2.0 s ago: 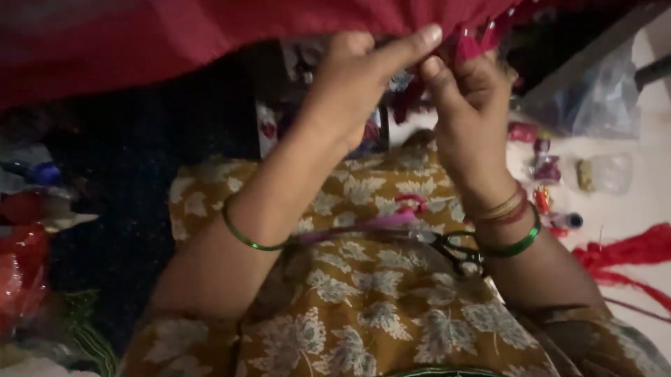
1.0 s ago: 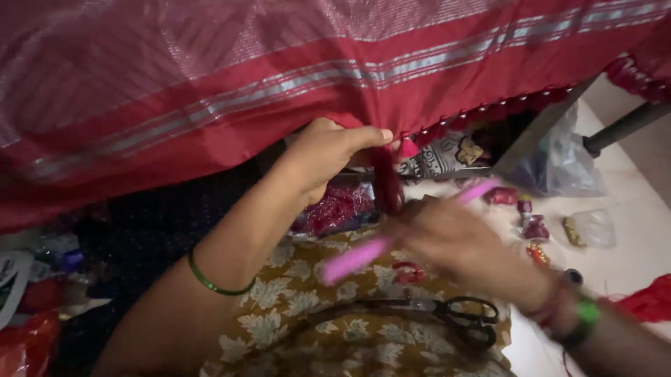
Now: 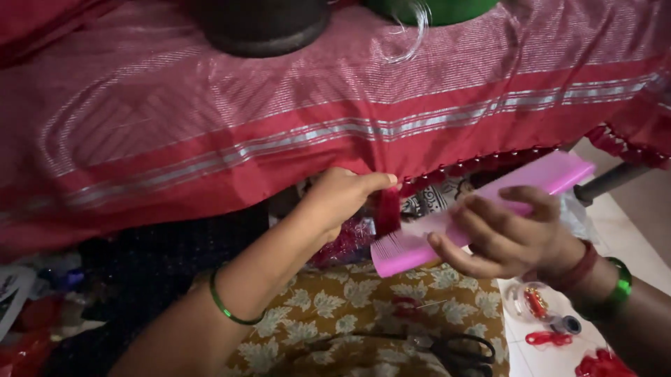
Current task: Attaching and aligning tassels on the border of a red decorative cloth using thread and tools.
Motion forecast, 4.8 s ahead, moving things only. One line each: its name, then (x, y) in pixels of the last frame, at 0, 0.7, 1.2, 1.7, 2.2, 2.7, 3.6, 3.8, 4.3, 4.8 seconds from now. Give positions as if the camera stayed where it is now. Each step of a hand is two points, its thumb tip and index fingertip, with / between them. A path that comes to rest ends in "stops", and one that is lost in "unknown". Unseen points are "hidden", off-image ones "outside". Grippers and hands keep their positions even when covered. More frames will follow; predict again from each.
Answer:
pink plastic comb: (482, 213) (469, 210) (470, 213) (401, 324) (386, 298) (386, 298) (387, 301) (393, 297) (530, 246) (507, 247)
dark red thread tassel: (387, 209) (390, 203) (390, 205) (379, 232) (385, 247) (400, 200) (382, 217) (377, 226) (396, 224) (391, 234)
left hand: (391, 180)/(395, 186) (390, 177)/(394, 188) (392, 180)/(399, 190) (386, 193)/(395, 200) (387, 215)/(381, 208) (398, 198)/(398, 194) (393, 189)/(401, 189) (389, 189)/(398, 185) (390, 199)/(397, 191) (383, 196)/(388, 195)
right hand: (436, 216)/(422, 214) (439, 224)/(420, 224) (439, 224)/(421, 220) (396, 337)/(388, 315) (402, 185)/(393, 197) (413, 170)/(392, 175) (390, 312)/(377, 300) (390, 303)/(376, 293) (498, 215)/(501, 215) (480, 236)/(478, 226)

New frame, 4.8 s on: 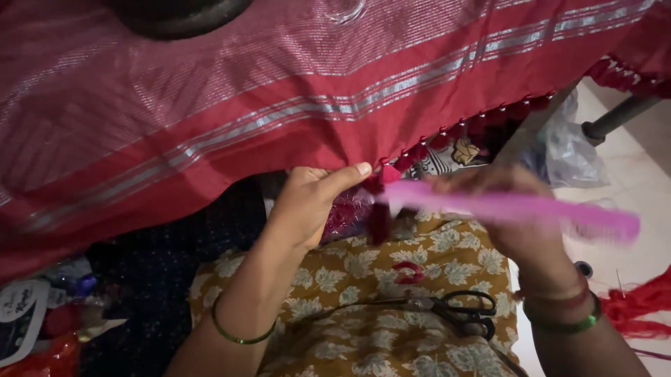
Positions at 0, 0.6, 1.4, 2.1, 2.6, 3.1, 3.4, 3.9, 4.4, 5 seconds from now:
pink plastic comb: (503, 208) (396, 297) stops
dark red thread tassel: (377, 209) (370, 169) (394, 193) (384, 208) (384, 179) (388, 190) (376, 201) (374, 203) (352, 213) (356, 213)
left hand: (362, 170)/(368, 167) (372, 177)/(369, 173) (389, 160)/(398, 160) (394, 165)/(392, 174) (373, 165)/(385, 164) (380, 165)/(392, 167) (373, 173)/(385, 169) (377, 169)/(387, 171) (376, 175)/(372, 173) (363, 169)/(357, 164)
right hand: (473, 199)/(470, 189) (392, 167)/(380, 160) (453, 101)/(455, 97) (429, 122)/(428, 128) (466, 268)/(457, 267) (480, 219)/(470, 195) (387, 244)/(359, 192) (387, 234)/(382, 189) (376, 141)/(365, 134) (357, 141)/(344, 134)

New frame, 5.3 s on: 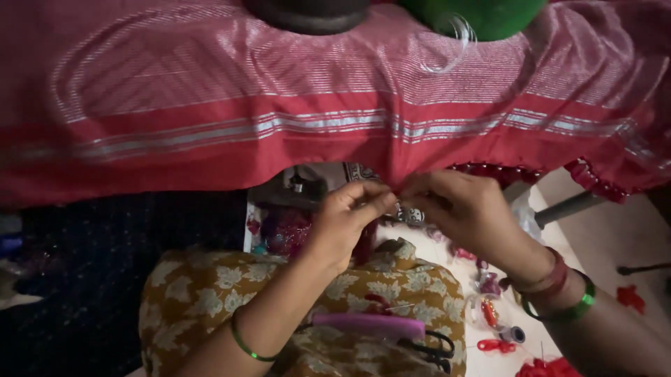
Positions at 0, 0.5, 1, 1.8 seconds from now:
left hand: (390, 201)/(390, 196) (382, 199)/(375, 190) (382, 203)/(383, 199) (392, 205)/(389, 201)
right hand: (413, 204)/(410, 190) (384, 179)/(373, 170) (408, 206)/(403, 192) (406, 189)/(405, 174)

